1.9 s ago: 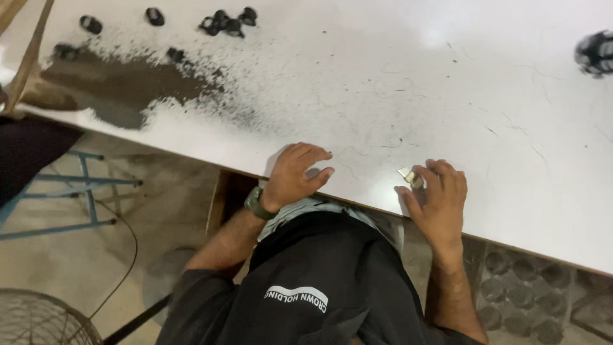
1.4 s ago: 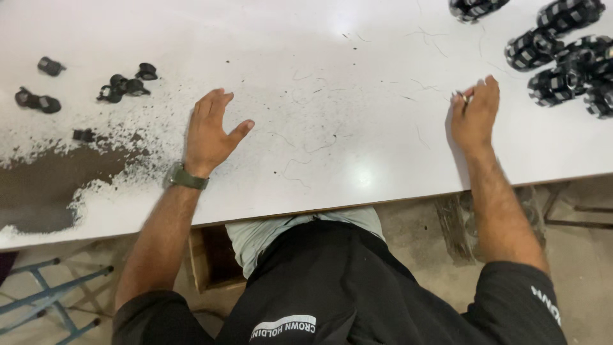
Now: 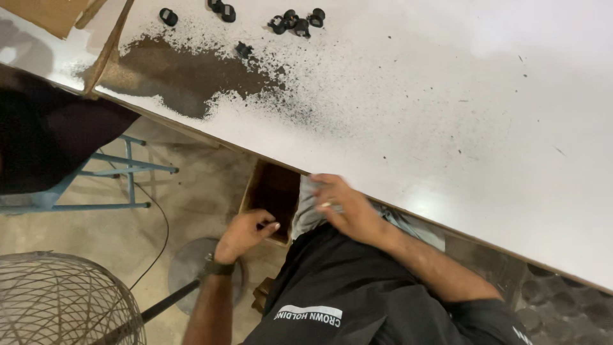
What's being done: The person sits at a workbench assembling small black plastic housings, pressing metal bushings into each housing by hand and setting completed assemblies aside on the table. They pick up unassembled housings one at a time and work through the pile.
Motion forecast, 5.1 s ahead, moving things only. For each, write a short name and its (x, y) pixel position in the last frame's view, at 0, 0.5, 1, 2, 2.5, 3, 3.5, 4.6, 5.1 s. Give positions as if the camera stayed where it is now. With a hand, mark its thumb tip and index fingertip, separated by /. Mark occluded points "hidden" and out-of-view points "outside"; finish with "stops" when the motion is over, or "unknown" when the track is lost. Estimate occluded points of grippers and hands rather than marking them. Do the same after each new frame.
small blade with taped handle: (326, 205) (479, 205) (470, 204) (458, 197) (446, 193) (432, 191) (440, 199) (420, 236) (422, 242)
black plastic housing: hidden hidden hidden (366, 162) (405, 195) (423, 202) (424, 207) (426, 212) (426, 213)
right hand: (326, 209)/(328, 204) (476, 202)/(482, 200) (466, 204)/(474, 202) (458, 202)/(473, 196) (448, 207)/(446, 197) (413, 212)/(430, 197) (413, 216)/(434, 209) (417, 228)/(426, 228) (417, 233)/(426, 235)

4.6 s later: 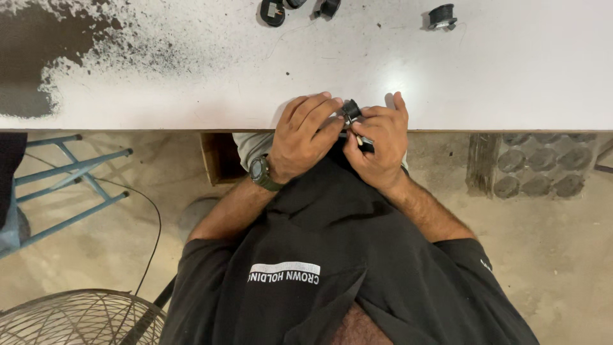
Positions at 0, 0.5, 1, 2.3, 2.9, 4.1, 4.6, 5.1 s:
small blade with taped handle: (358, 137) (363, 142) (360, 144) (372, 100) (370, 96) (506, 94) (406, 84) (355, 98)
black plastic housing: (351, 110) (352, 111) (354, 114) (357, 115) (353, 113) (485, 29) hidden hidden
black plastic housing: (442, 16) (442, 16) (442, 16) (442, 16) (442, 16) (442, 16) (355, 89) (340, 114)
left hand: (339, 126)/(341, 118) (339, 121)/(337, 117) (343, 125)/(342, 117) (338, 118)/(338, 119) (335, 116)/(334, 112) (422, 49)/(443, 1) (344, 100)/(355, 81) (326, 124)/(336, 108)
right hand: (352, 130)/(358, 127) (355, 134)/(361, 136) (356, 134)/(357, 136) (349, 127)/(363, 108) (352, 126)/(361, 106) (494, 100)/(511, 98) (385, 116)/(397, 92) (337, 124)/(350, 104)

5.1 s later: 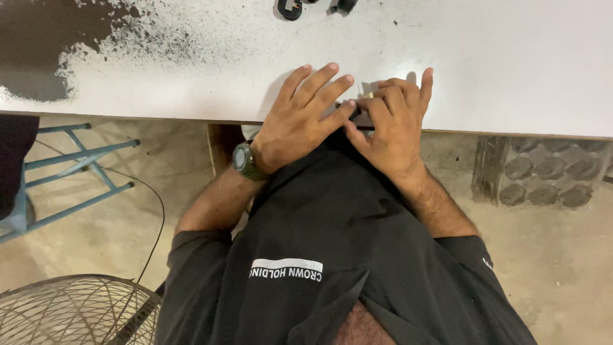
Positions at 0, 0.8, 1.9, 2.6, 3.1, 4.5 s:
small blade with taped handle: (367, 94) (361, 138) (359, 144) (361, 131) (368, 103) (357, 111)
black plastic housing: (351, 109) (351, 110) (349, 112) (347, 110) (351, 114) (345, 124)
left hand: (337, 118)/(349, 102) (341, 116)/(341, 111) (336, 121)/(334, 118) (332, 121)/(336, 102) (331, 121)/(331, 117) (329, 115)/(327, 110)
right hand: (348, 120)/(362, 100) (356, 133)/(359, 129) (353, 137)/(356, 138) (357, 130)/(353, 130) (347, 126)/(359, 109) (340, 133)/(349, 117)

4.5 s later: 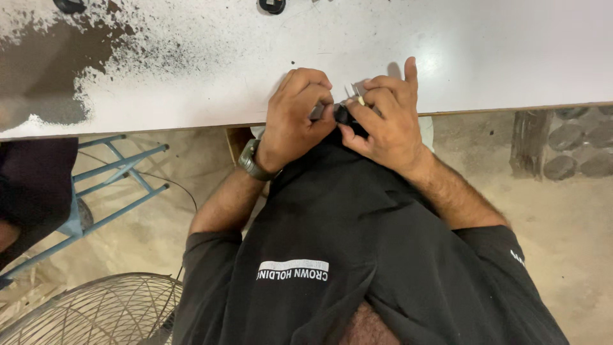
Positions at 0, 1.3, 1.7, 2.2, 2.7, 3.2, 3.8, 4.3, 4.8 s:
small blade with taped handle: (358, 97) (373, 87) (367, 130) (369, 133) (397, 81) (370, 73) (373, 72) (360, 113) (363, 122)
black plastic housing: (342, 114) (343, 104) (348, 104) (349, 104) outside stops
black plastic housing: (272, 5) (272, 5) hidden hidden hidden (346, 91) stops
left hand: (327, 105)/(324, 101) (333, 110)/(326, 106) (338, 111)/(330, 107) (342, 115)/(334, 110) unknown
right hand: (343, 123)/(350, 105) (358, 116)/(362, 101) (361, 122)/(361, 119) (362, 120)/(360, 119) (398, 94)/(390, 88) (350, 105)/(358, 79) (354, 105)/(360, 89) (358, 108)/(359, 104) (357, 112)/(358, 109)

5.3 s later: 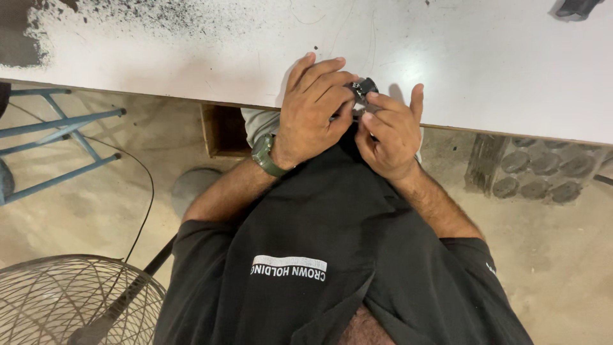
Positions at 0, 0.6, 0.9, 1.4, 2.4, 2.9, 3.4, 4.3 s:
small blade with taped handle: (377, 106) (388, 82) (393, 70) (383, 78) (377, 83) (376, 82) (385, 75) (384, 128)
black plastic housing: (364, 90) (362, 87) (367, 85) (366, 93) (366, 102) (368, 102) (367, 101) (378, 93)
left hand: (348, 101)/(348, 99) (344, 95)/(344, 89) (352, 82)/(350, 78) (347, 97)/(351, 83) (354, 90)/(351, 87) (347, 103)/(349, 106) (343, 102)/(342, 96) (364, 100)/(361, 93)
right hand: (365, 115)/(368, 119) (367, 104)/(366, 105) (371, 103)/(381, 84) (359, 104)/(372, 87) (356, 111)/(369, 94) (355, 110)/(370, 96) (362, 109)/(375, 91) (381, 109)/(383, 107)

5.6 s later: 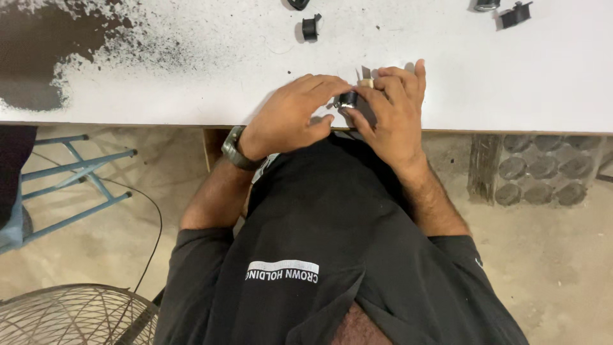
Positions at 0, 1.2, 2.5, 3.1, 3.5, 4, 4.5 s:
small blade with taped handle: (367, 80) (373, 87) (361, 131) (360, 130) (358, 133) (363, 110) (367, 86)
left hand: (331, 114)/(349, 83) (324, 129)/(321, 120) (338, 118)/(338, 112) (336, 112)/(334, 108) (336, 112)/(335, 109) (337, 108)/(332, 98) (333, 112)/(330, 107)
right hand: (350, 113)/(358, 90) (349, 111)/(365, 97) (354, 122)/(358, 118) (354, 123)/(360, 122) (354, 123)/(356, 124) (358, 117)/(358, 115) (347, 112)/(358, 92)

